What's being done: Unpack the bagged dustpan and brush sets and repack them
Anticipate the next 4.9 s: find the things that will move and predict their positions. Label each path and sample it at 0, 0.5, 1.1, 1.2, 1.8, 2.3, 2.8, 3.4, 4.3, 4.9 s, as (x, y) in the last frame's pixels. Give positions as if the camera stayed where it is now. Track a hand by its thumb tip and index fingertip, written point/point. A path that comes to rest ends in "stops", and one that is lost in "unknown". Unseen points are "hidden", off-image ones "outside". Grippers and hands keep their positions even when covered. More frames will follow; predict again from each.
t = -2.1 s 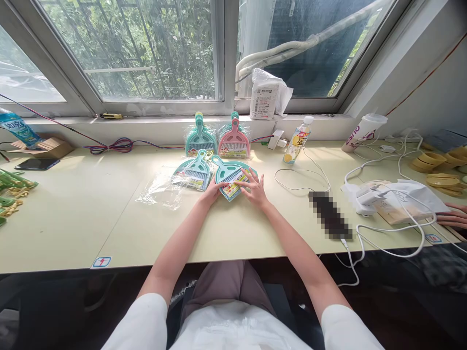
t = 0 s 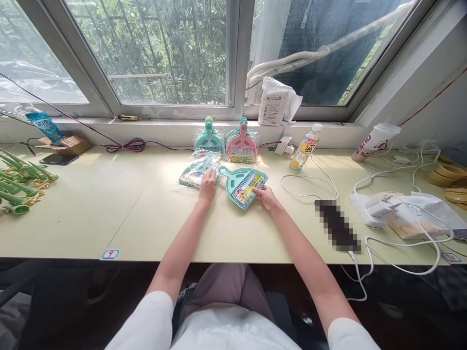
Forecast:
teal dustpan and brush set: (243, 185) (245, 186) (245, 178) (245, 178) (248, 176) (249, 175) (254, 172) (247, 177) (249, 176) (251, 173)
clear plastic bag: (205, 163) (225, 168) (220, 167) (223, 168) (235, 168) (236, 167) (245, 162) (239, 171) (242, 171) (244, 169)
left hand: (215, 182)/(219, 170) (230, 188)/(240, 178) (227, 173)/(223, 167) (232, 176)/(230, 169) (244, 186)/(242, 176) (244, 186)/(236, 173) (249, 190)/(225, 170) (240, 185)/(241, 186) (243, 188)/(245, 186) (236, 177)/(227, 166)
right hand: (251, 188)/(253, 185) (250, 188)/(251, 185) (254, 184)/(253, 181) (253, 184)/(253, 181) (255, 183)/(256, 180) (254, 183)/(256, 180) (258, 182)/(261, 180) (251, 185)/(254, 183) (252, 184)/(256, 182) (256, 182)/(259, 180)

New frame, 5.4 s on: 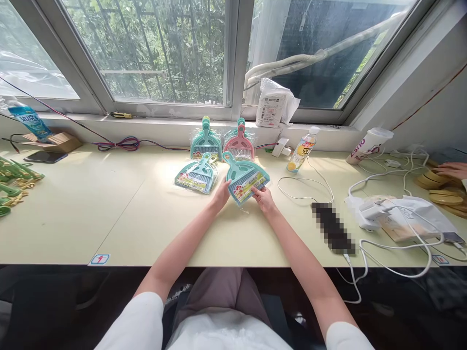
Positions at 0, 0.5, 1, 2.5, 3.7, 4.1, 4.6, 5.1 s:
teal dustpan and brush set: (244, 179) (239, 183) (248, 177) (242, 177) (235, 180) (235, 181) (239, 181) (241, 181)
left hand: (233, 179)/(237, 175) (203, 172)/(228, 170) (224, 175)/(240, 178) (238, 190)/(234, 177) (226, 186)/(226, 183) (227, 187)/(229, 185) (231, 193)/(230, 188) (233, 187)/(234, 184)
right hand: (252, 187)/(253, 184) (247, 190)/(247, 186) (251, 186)/(254, 183) (250, 187)/(253, 184) (264, 193)/(253, 178) (255, 187)/(251, 186) (255, 185)/(255, 187) (256, 188)/(264, 174)

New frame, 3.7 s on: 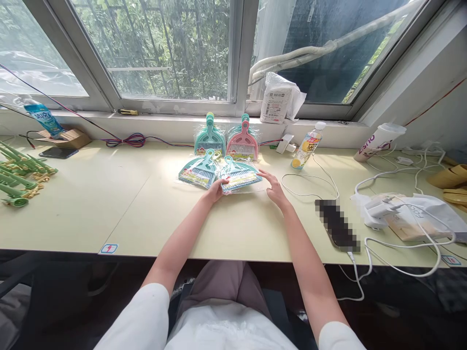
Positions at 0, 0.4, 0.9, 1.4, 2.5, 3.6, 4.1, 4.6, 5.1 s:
teal dustpan and brush set: (238, 175) (238, 176) (242, 177) (244, 177) (248, 164) (240, 142) stops
clear plastic bag: (238, 178) (238, 179) (242, 180) (244, 180) (248, 166) (240, 144) stops
right hand: (267, 189)/(255, 174) (258, 182)/(254, 182) (258, 181)/(258, 182) (258, 184)/(267, 169) (261, 177)/(261, 174) (251, 154)/(256, 151) (250, 152)/(255, 151) (248, 158)/(257, 151) (251, 164)/(253, 159)

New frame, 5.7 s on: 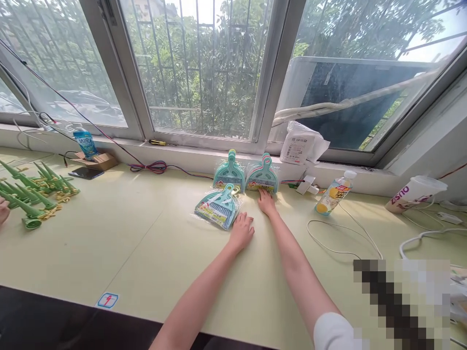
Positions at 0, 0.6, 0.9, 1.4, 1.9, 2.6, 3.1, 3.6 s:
teal dustpan: (219, 207) (219, 207) (219, 207) (222, 206) (251, 220) (256, 228) (265, 231) (263, 230)
small teal brush: (220, 204) (220, 204) (220, 204) (223, 204) (253, 217) (257, 224) (264, 227) (263, 226)
clear plastic bag: (217, 210) (217, 210) (217, 210) (220, 210) (250, 224) (257, 232) (266, 237) (265, 238)
colorful paper label: (213, 215) (213, 215) (213, 215) (216, 215) (245, 230) (253, 239) (265, 246) (263, 244)
bagged olive green dustpan set: hidden hidden hidden hidden hidden (249, 232) (231, 218) (207, 226)
left hand: (252, 228)/(254, 221) (253, 228)/(253, 221) (252, 226)/(255, 221) (243, 225)/(244, 211) (273, 250)/(279, 239) (236, 217)/(234, 208) (211, 216)/(213, 207) (254, 219)/(253, 214)
right hand: (261, 197)/(259, 188) (265, 198)/(264, 185) (263, 200)/(258, 193) (261, 226)/(256, 223) (270, 225)/(272, 215) (276, 230)/(277, 218) (283, 226)/(282, 218) (284, 225)/(285, 217)

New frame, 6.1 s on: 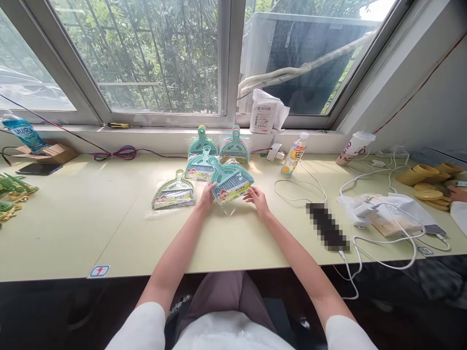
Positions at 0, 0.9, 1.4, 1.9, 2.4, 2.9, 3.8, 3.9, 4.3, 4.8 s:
teal dustpan: (231, 181) (253, 182) (247, 185) (234, 193) (238, 195) (243, 200) (234, 199) (234, 198) (246, 212) (250, 209)
small teal brush: (229, 178) (252, 179) (246, 182) (233, 192) (237, 194) (240, 199) (270, 205) (270, 205) (246, 208) (245, 210)
clear plastic bag: (230, 188) (186, 165) (153, 190) stops
colorful paper label: (235, 191) (259, 190) (253, 193) (280, 185) (296, 193) stops
left hand: (217, 183)/(219, 179) (183, 180)/(190, 176) (221, 181)/(226, 180) (220, 185)/(223, 184) (226, 186)/(229, 185) (231, 187)/(235, 185) (219, 189)/(222, 189) (220, 190)/(221, 190) (231, 196)/(231, 199) (229, 197)/(234, 191)
right hand: (248, 188)/(245, 190) (261, 186)/(265, 182) (256, 188)/(260, 185) (280, 179)/(267, 187) (272, 186)/(266, 189) (238, 189)/(241, 190) (267, 198)/(270, 197) (268, 198)/(271, 196) (244, 198)/(248, 197) (241, 198)/(244, 198)

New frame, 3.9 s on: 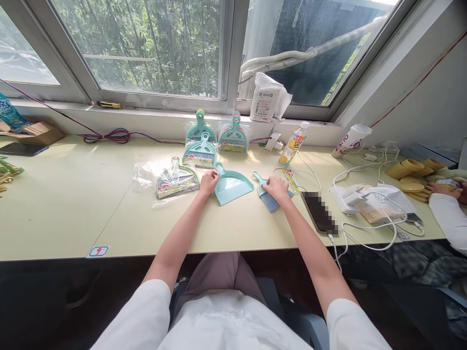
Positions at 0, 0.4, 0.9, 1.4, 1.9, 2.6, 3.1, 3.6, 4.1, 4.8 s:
teal dustpan: (232, 186) (243, 199) (247, 196) (244, 193) (243, 191) stops
small teal brush: (266, 193) (243, 195) (242, 197) (239, 195) (239, 193) (240, 191) (242, 188) stops
left hand: (218, 177)/(219, 177) (229, 183)/(229, 186) (227, 184)/(232, 178) (228, 184)/(233, 183) (228, 184)/(231, 184) (226, 186)/(231, 184) (226, 184)/(233, 181) (226, 179)/(230, 172) stops
right hand: (265, 185)/(268, 185) (242, 185)/(246, 184) (239, 185)/(242, 185) (234, 184)/(237, 184) (232, 183)/(236, 181) (251, 185)/(249, 183) (320, 194)/(315, 193) (326, 198)/(326, 194) (307, 211)/(330, 194) (342, 214)/(323, 219)

